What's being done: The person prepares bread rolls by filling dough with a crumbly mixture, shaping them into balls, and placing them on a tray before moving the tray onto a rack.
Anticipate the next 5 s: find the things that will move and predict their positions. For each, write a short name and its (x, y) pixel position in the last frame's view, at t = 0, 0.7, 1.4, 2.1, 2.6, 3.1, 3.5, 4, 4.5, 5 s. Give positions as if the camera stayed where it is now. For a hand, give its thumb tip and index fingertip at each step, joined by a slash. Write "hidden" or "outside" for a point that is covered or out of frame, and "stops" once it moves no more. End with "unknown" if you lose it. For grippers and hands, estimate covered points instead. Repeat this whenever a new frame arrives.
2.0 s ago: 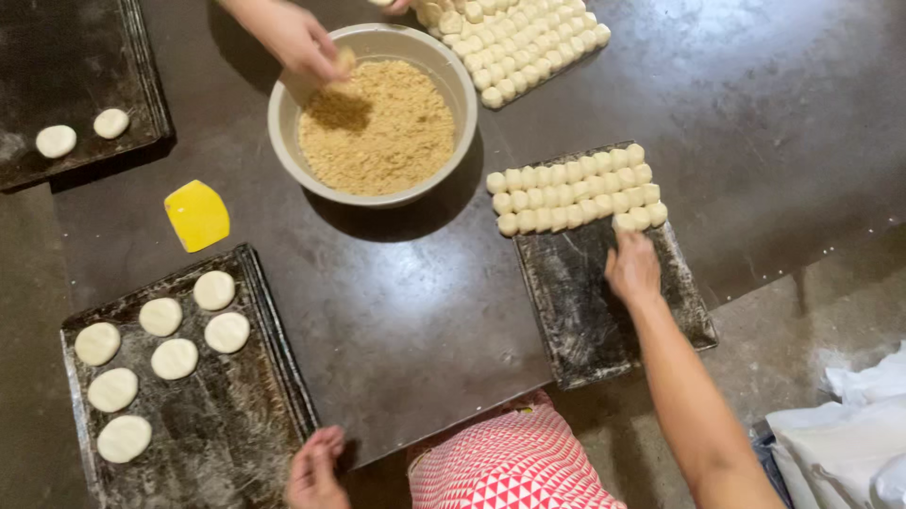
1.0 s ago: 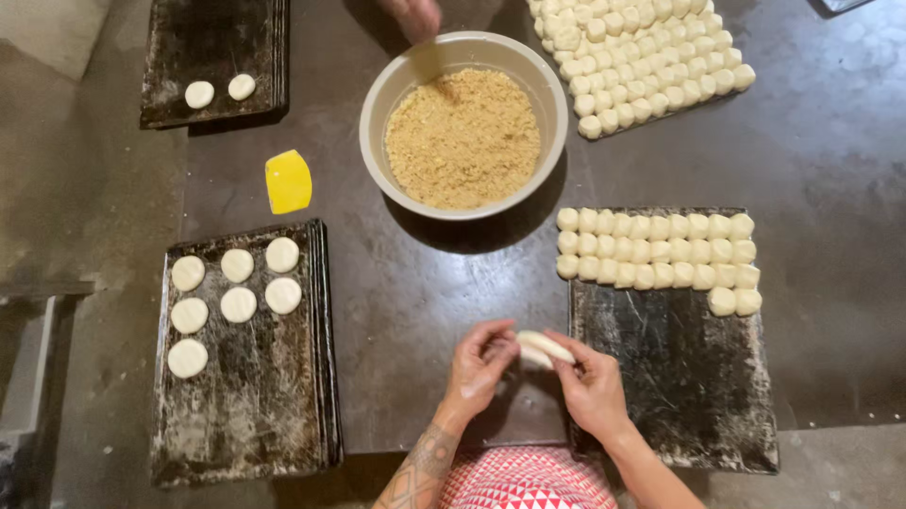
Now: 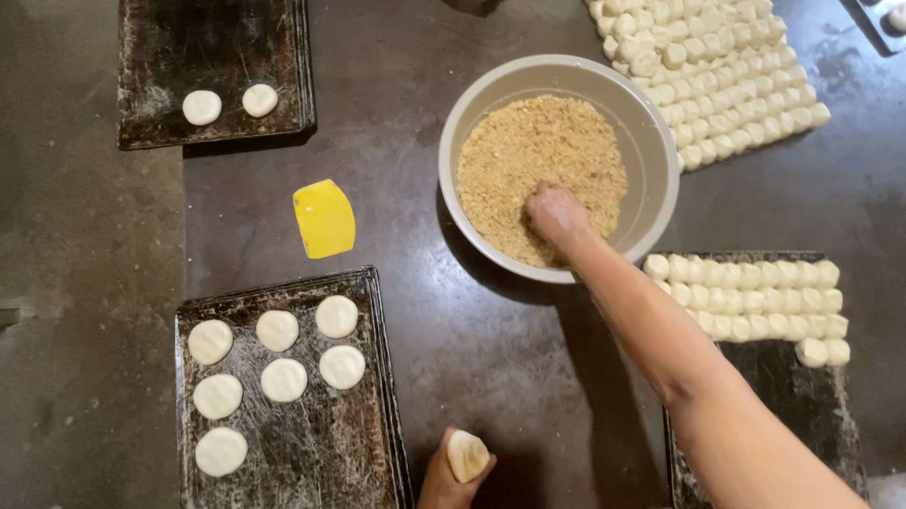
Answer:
pale dough piece: (467, 455) (536, 267) (513, 233) (512, 273) (535, 300) (421, 420) (554, 453) (610, 447) (621, 465) (633, 485)
left hand: (494, 457)/(474, 442) (562, 284)/(535, 247) (542, 245)/(525, 221) (536, 281)/(516, 258) (545, 299)/(550, 283) (452, 410)/(448, 414) (564, 424)/(572, 435) (610, 455)/(611, 448) (579, 483)/(576, 456) (624, 490)/(627, 475)
right hand: (536, 207)/(540, 201) (577, 241)/(572, 227) (559, 224)/(553, 218) (570, 243)/(564, 241) (544, 317)/(543, 309) (582, 321)/(587, 276) (604, 503)/(597, 455) (629, 463)/(619, 447) (618, 402)/(623, 367) (597, 296)/(626, 249)

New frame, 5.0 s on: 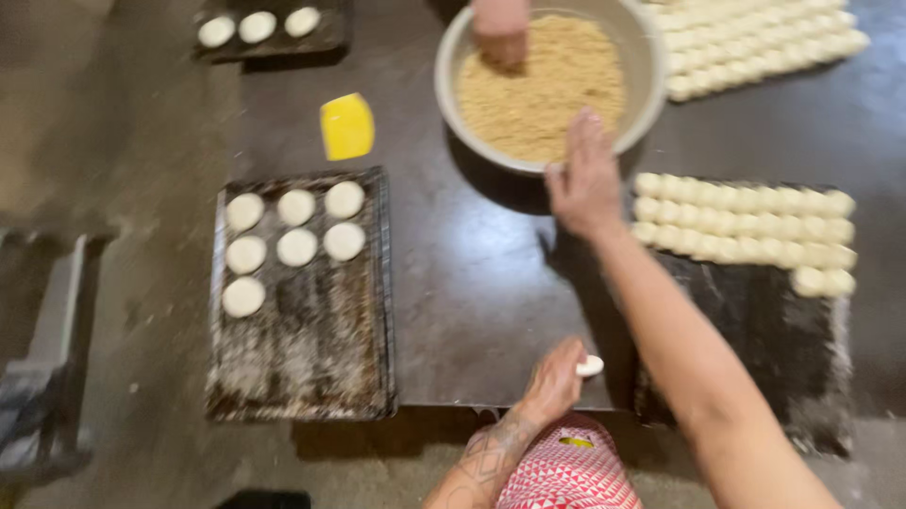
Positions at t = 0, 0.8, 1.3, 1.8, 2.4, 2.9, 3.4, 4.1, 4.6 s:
pale dough piece: (587, 366) (269, 292) (289, 291) stops
pale dough piece: (808, 281) (808, 281) (808, 281) (783, 260) (628, 325) (572, 274) (428, 335) (408, 338) (434, 322)
left hand: (575, 365)/(578, 350) (309, 301)/(267, 280) (237, 328)/(234, 316) unknown
right hand: (552, 175)/(578, 129) (521, 317)/(546, 281) (580, 389)/(591, 368) (776, 277)/(786, 267) (663, 338)/(655, 311) (595, 319)/(578, 279) (560, 116)/(560, 116) (564, 101)/(567, 97) (565, 108)/(569, 109)

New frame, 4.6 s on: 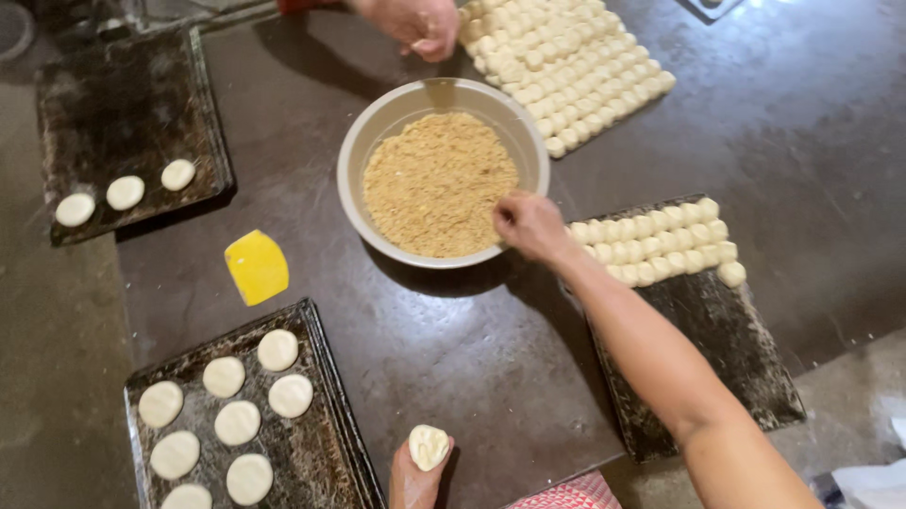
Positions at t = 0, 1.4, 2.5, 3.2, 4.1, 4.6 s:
pale dough piece: (429, 447) (628, 432) (586, 444) (568, 476) outside (437, 449)
left hand: (451, 442)/(439, 439) (609, 429)/(602, 417) (587, 421)/(574, 410) (557, 464)/(536, 459) (454, 501)/(429, 493) (467, 442)/(449, 435)
right hand: (497, 214)/(500, 213) outside outside (709, 391)/(710, 366) (499, 207)/(501, 201) (489, 210)/(492, 205)

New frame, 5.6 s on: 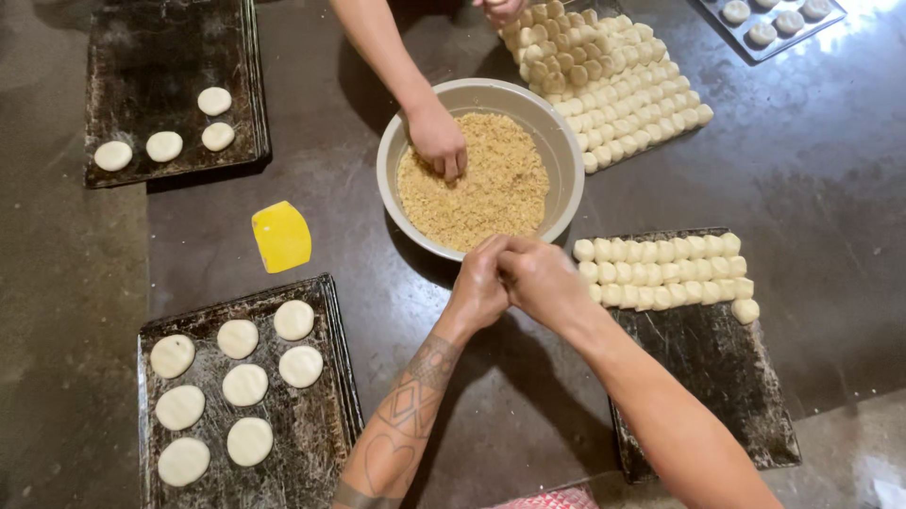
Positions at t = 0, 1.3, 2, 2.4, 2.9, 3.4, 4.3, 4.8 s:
pale dough piece: hidden (551, 418) (536, 417) (518, 435) (492, 460) (294, 409) (287, 405) (296, 411)
left hand: (511, 274)/(517, 244) (564, 412)/(539, 389) (535, 435)/(539, 426) (506, 459)/(502, 437) (482, 471)/(481, 448) (333, 437)/(285, 409) (336, 429)/(282, 398) (336, 473)/(354, 463)
right hand: (501, 271)/(498, 265) (570, 428)/(564, 414) (552, 411)/(544, 401) (500, 405)/(499, 367) (574, 438)/(566, 419) (511, 434)/(506, 415) (516, 449)/(514, 432) (709, 361)/(717, 344)

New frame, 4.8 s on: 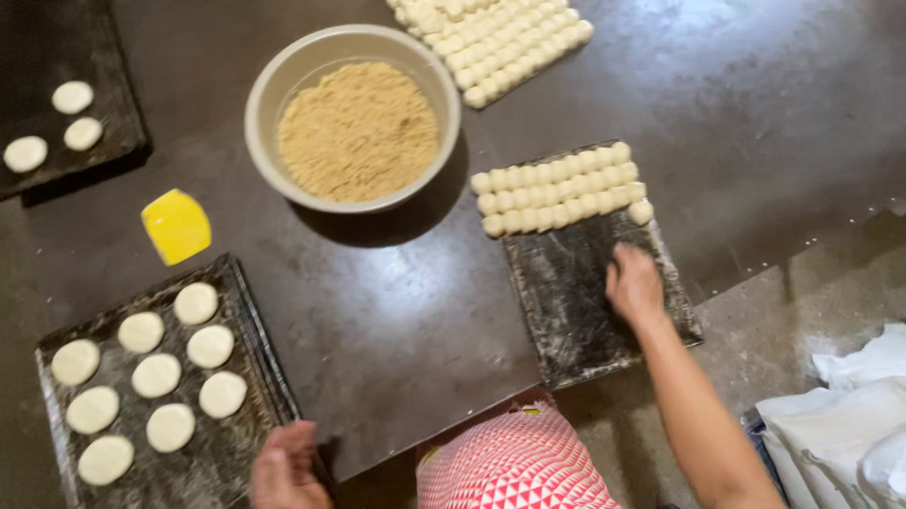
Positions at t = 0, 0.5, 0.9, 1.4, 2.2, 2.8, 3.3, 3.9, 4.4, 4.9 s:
pale dough piece: (641, 212) (591, 247) (538, 328) (434, 304) (326, 419) (321, 420) (329, 397) (345, 184) (339, 230) (356, 371)
left hand: (269, 441)/(289, 430) (500, 359)/(497, 356) (525, 334)/(522, 330) (446, 304)/(438, 301) (354, 411)/(342, 408) (350, 410)/(338, 407) (360, 388)/(345, 379) (380, 193)/(363, 169) (363, 238)/(361, 214) (378, 359)/(375, 365)
right hand: (610, 266)/(615, 249) (597, 250)/(597, 240) (545, 340)/(533, 303) (458, 338)/(427, 304) (402, 181)/(405, 176) (403, 191)/(411, 181) (409, 167)/(416, 167) (344, 190)/(344, 182) (346, 227)/(339, 221) (403, 258)/(391, 227)

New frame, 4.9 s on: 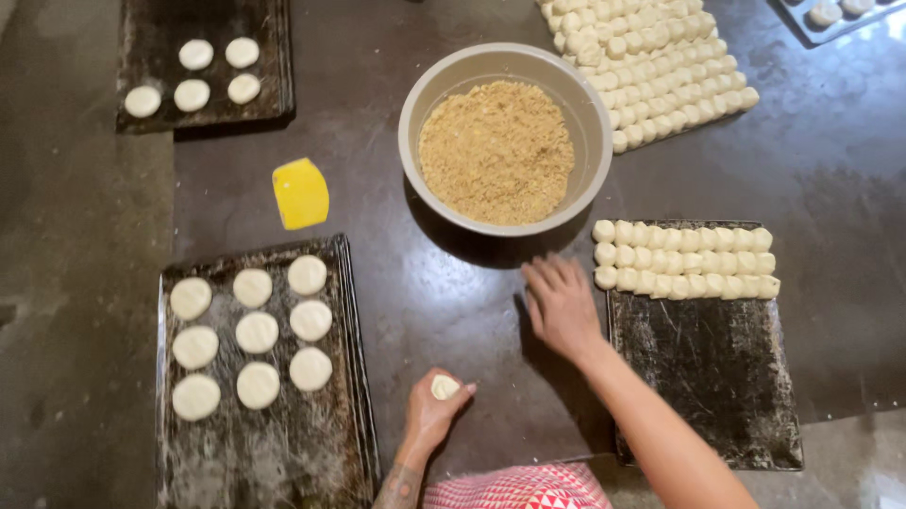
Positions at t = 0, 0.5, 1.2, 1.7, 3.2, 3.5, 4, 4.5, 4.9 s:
pale dough piece: (444, 386) (536, 402) (525, 408) hidden (188, 434) (174, 437) stops
pale dough piece: (606, 277) (606, 277) (606, 277) (606, 277) (606, 277) (606, 277) (602, 268) (545, 413) (542, 367)
left hand: (467, 380)/(461, 384) (535, 381)/(540, 388) (525, 418)/(531, 408) (483, 434)/(480, 412) (209, 451)/(150, 446) (142, 508)/(142, 491) (458, 469)/(462, 452) (576, 433)/(572, 416) (535, 390)/(530, 381)
right hand: (533, 297)/(531, 263) (561, 430)/(552, 394) (541, 418)/(537, 410) (485, 385)/(485, 346) (444, 453)/(442, 430) (523, 432)/(523, 414) (612, 296)/(609, 275) (587, 432)/(575, 402) (584, 408)/(570, 377)

